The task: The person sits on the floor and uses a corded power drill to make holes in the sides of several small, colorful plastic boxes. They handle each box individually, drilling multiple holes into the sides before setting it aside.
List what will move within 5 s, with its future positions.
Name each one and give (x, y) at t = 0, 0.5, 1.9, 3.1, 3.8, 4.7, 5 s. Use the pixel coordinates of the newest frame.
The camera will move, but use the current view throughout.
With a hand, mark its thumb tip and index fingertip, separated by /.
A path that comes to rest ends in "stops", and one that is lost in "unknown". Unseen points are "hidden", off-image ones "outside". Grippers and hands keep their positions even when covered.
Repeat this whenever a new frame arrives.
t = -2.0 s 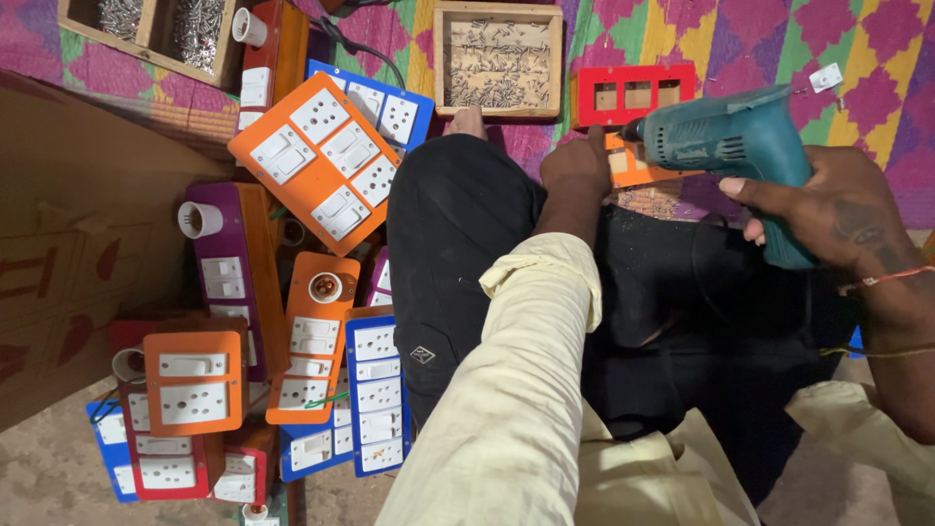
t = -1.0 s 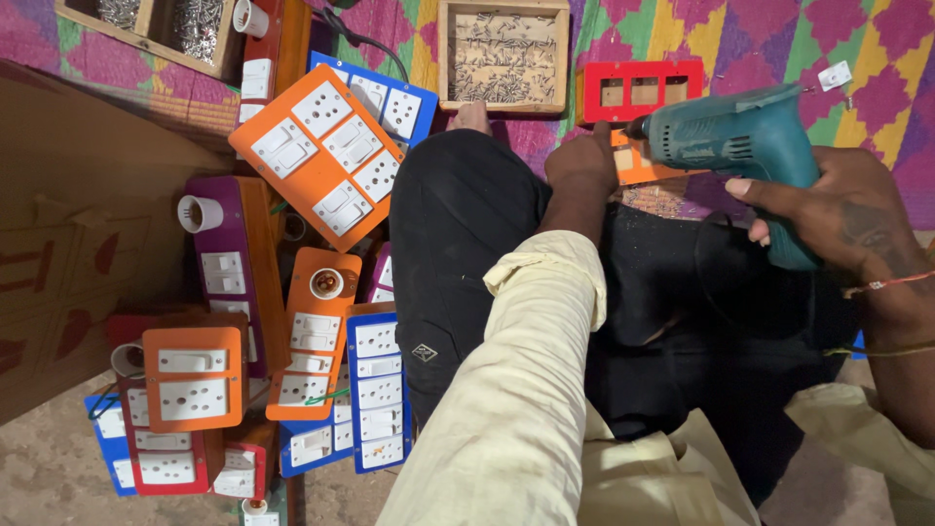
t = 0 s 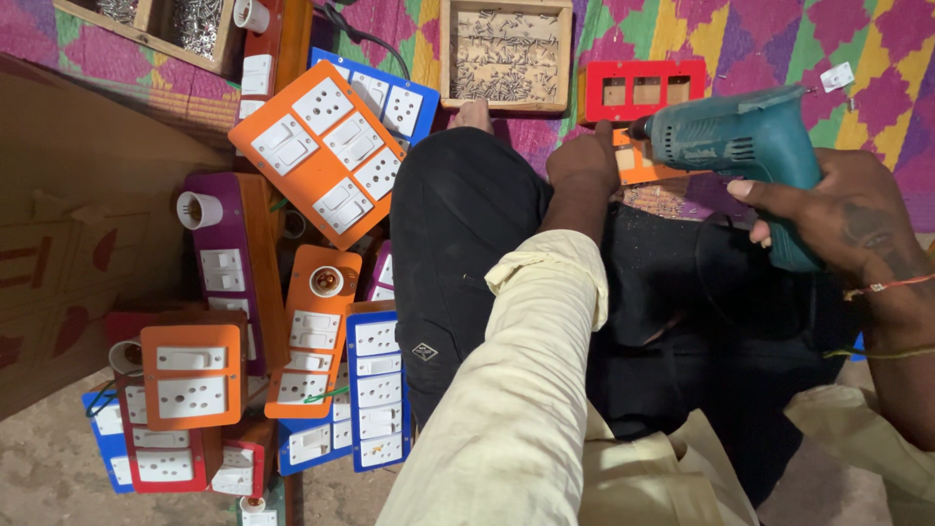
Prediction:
teal corded power drill: (745, 143) (736, 146) (830, 154) (831, 257) (831, 253) (799, 258) (830, 252)
orange three-slot switch box: (643, 158) (641, 159) (657, 153) (662, 148) (653, 148) (690, 91) (726, 115)
left hand: (608, 164)/(601, 135) (609, 161)/(601, 137) (614, 141)/(605, 130) (635, 173)/(626, 163) (638, 194)/(626, 178) (648, 101)/(650, 98) (654, 109)/(677, 114)
right hand: (732, 189)/(753, 197) (732, 197)/(752, 202) (813, 197)/(808, 201) (850, 294)/(812, 289) (844, 288)/(814, 272) (815, 285)/(781, 273) (841, 317)/(822, 276)

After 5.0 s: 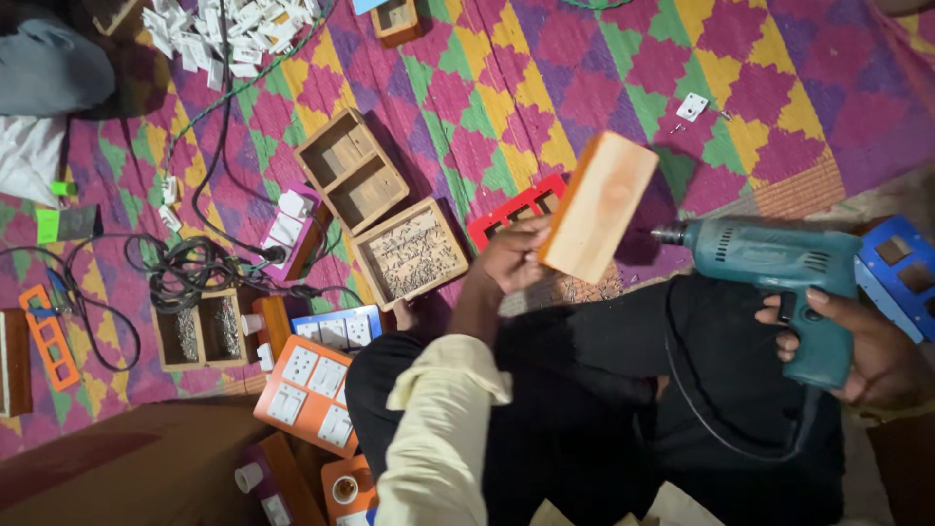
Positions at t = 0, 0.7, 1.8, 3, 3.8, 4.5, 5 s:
teal corded power drill: (782, 266) (778, 267) (793, 280) (668, 251) (650, 242) (644, 227) (636, 197)
orange three-slot switch box: (598, 206) (524, 139) (423, 60) (429, 78) hidden hidden hidden
red three-slot switch box: (519, 216) (519, 216) (519, 216) (541, 235) stops
left hand: (543, 227)/(570, 215) (520, 186)/(515, 164) (450, 126)/(436, 85) (533, 239)/(527, 213) (540, 237)/(532, 213) (543, 229)/(533, 212) (547, 226)/(539, 205)
right hand: (829, 331)/(792, 290) (809, 297)/(773, 295) (829, 308)/(793, 319) (668, 298)/(695, 298) (659, 285)/(682, 288) (657, 269)/(678, 266) (642, 239)/(656, 229)

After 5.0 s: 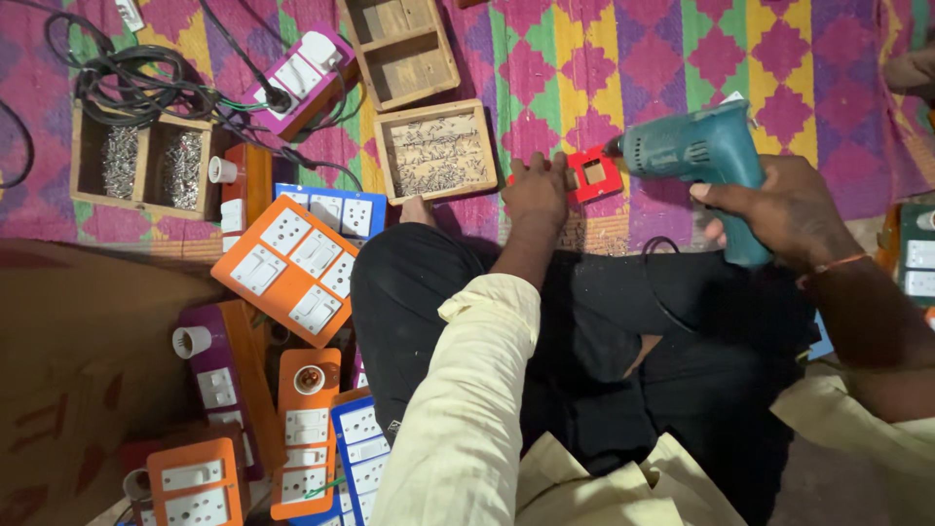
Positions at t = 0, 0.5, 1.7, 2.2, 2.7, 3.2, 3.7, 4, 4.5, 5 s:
teal corded power drill: (701, 153) (683, 146) (679, 147) (680, 140) (675, 140) (678, 140) (679, 137) (678, 139) (666, 120) (684, 130)
left hand: (565, 177)/(562, 155) (570, 186)/(576, 152) (575, 191)/(579, 147) (572, 193)/(591, 138) (576, 183)/(578, 133) (561, 177)/(556, 167) stops
right hand: (696, 193)/(702, 191) (681, 186)/(693, 187) (680, 189)/(694, 190) (680, 181)/(692, 180) (676, 185)/(693, 183) (677, 179)/(690, 180) (677, 179)/(695, 178) (680, 184)/(696, 184) (671, 167)/(696, 170) (678, 173)/(694, 178)

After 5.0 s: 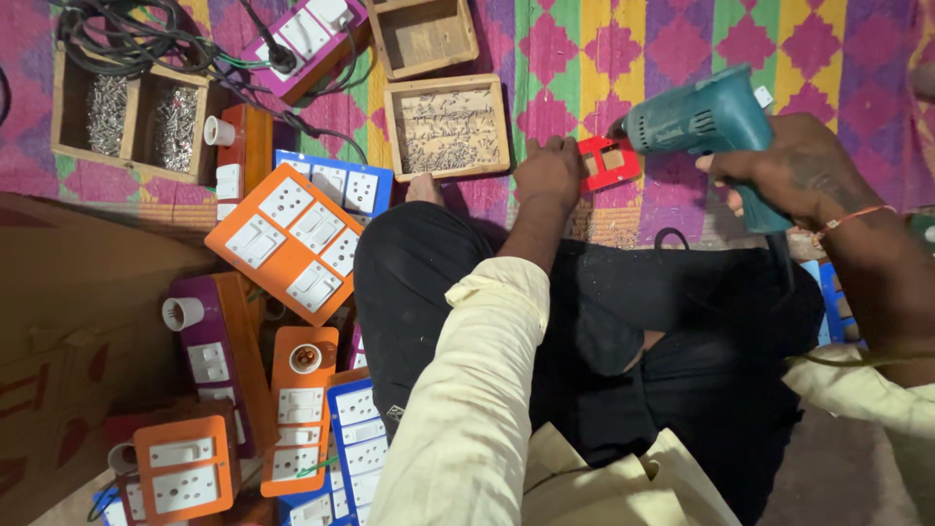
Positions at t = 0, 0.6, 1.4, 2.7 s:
teal corded power drill: (709, 121) (738, 152) (669, 223) (669, 221)
left hand: (578, 159)/(571, 147) (570, 160)/(564, 145) (543, 169)/(534, 168) (540, 169)/(535, 169)
right hand: (699, 167)/(713, 172) (735, 195)/(736, 193) (673, 265)/(683, 270) (672, 263)/(681, 267)

